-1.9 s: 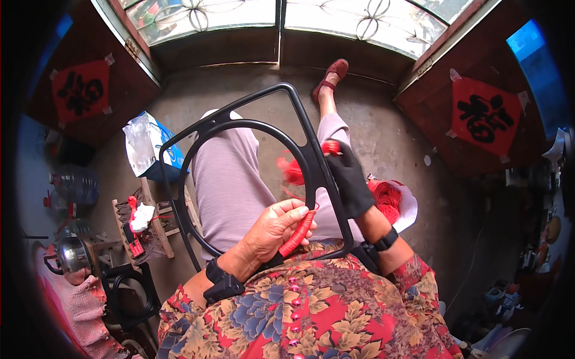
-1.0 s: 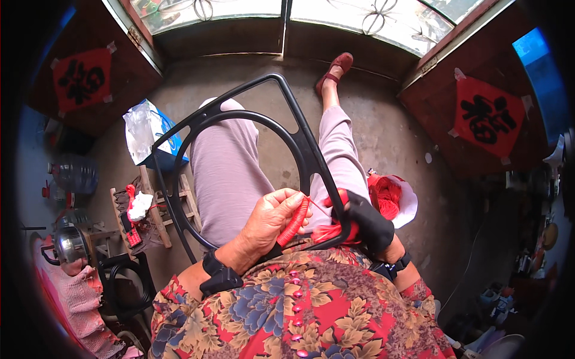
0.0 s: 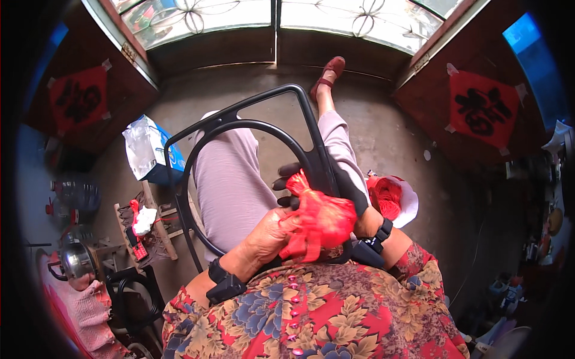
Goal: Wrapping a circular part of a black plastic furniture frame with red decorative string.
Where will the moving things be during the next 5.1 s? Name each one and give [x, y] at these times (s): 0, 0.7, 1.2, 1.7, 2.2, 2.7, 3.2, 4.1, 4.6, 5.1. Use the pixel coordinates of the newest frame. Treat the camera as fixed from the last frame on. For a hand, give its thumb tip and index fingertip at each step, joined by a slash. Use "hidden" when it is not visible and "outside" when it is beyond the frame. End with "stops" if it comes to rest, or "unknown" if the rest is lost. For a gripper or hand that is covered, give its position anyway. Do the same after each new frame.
bundle of red string: [319, 214] [321, 233] [368, 211] [280, 177] [320, 221] [346, 224] [361, 220] [362, 222] [369, 201] [295, 216]
left hand: [304, 215]/[313, 215] [301, 208]/[307, 210] [300, 204]/[305, 204] [304, 211]/[310, 213] [301, 209]/[307, 208] [303, 206]/[307, 210] [303, 208]/[316, 215] [299, 207]/[309, 214] [298, 206]/[307, 213] [305, 213]/[315, 213]
right hand: [318, 162]/[286, 169] [335, 221]/[320, 206] [384, 194]/[374, 191] [307, 171]/[303, 152] [316, 210]/[306, 187] [348, 200]/[333, 201] [346, 222]/[344, 213] [356, 214]/[346, 216] [387, 179]/[375, 176] [316, 170]/[293, 165]

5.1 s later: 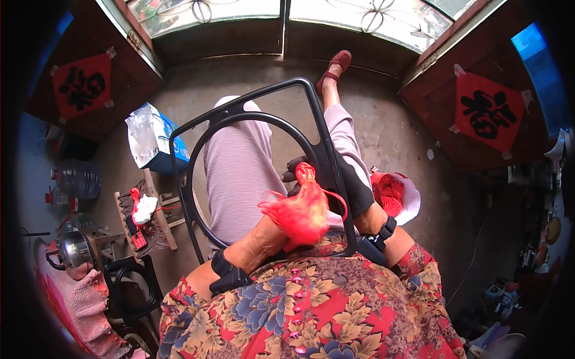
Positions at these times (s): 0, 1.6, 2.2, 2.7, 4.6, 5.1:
black plastic furniture frame: [261, 178] [247, 178] [260, 177] [250, 177] [261, 176] [250, 175]
bundle of red string: [301, 208] [397, 202] [302, 213] [319, 228] [321, 205] [314, 224]
left hand: [310, 206]/[320, 206] [296, 194]/[301, 196] [305, 208]/[315, 205] [300, 200]/[304, 202] [314, 211]/[319, 202] [301, 195]/[305, 196]
right hand: [324, 162]/[300, 157] [420, 182]/[405, 182] [320, 167]/[301, 159] [320, 221]/[316, 208] [334, 174]/[298, 165] [328, 222]/[316, 200]

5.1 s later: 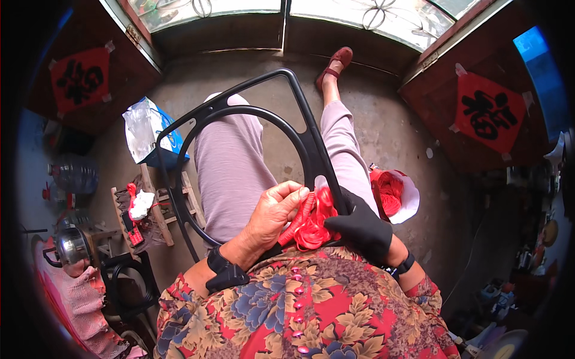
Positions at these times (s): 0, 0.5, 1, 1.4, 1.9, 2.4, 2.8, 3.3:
bundle of red string: [314, 222] [390, 207] [281, 166] [326, 210] [324, 222] [385, 196] [384, 184] [274, 158]
left hand: [300, 192]/[305, 193] [297, 185]/[303, 189] [309, 197]/[312, 201] [306, 197]/[312, 193] [303, 189]/[306, 194] [301, 187]/[304, 190] [302, 189]/[307, 190] [283, 186]/[295, 188]
right hand: [328, 220]/[316, 197] [407, 185]/[389, 183] [311, 164]/[308, 146] [314, 183]/[304, 162] [335, 200]/[320, 197] [404, 174]/[390, 171] [393, 172]/[398, 163] [340, 180]/[332, 158]

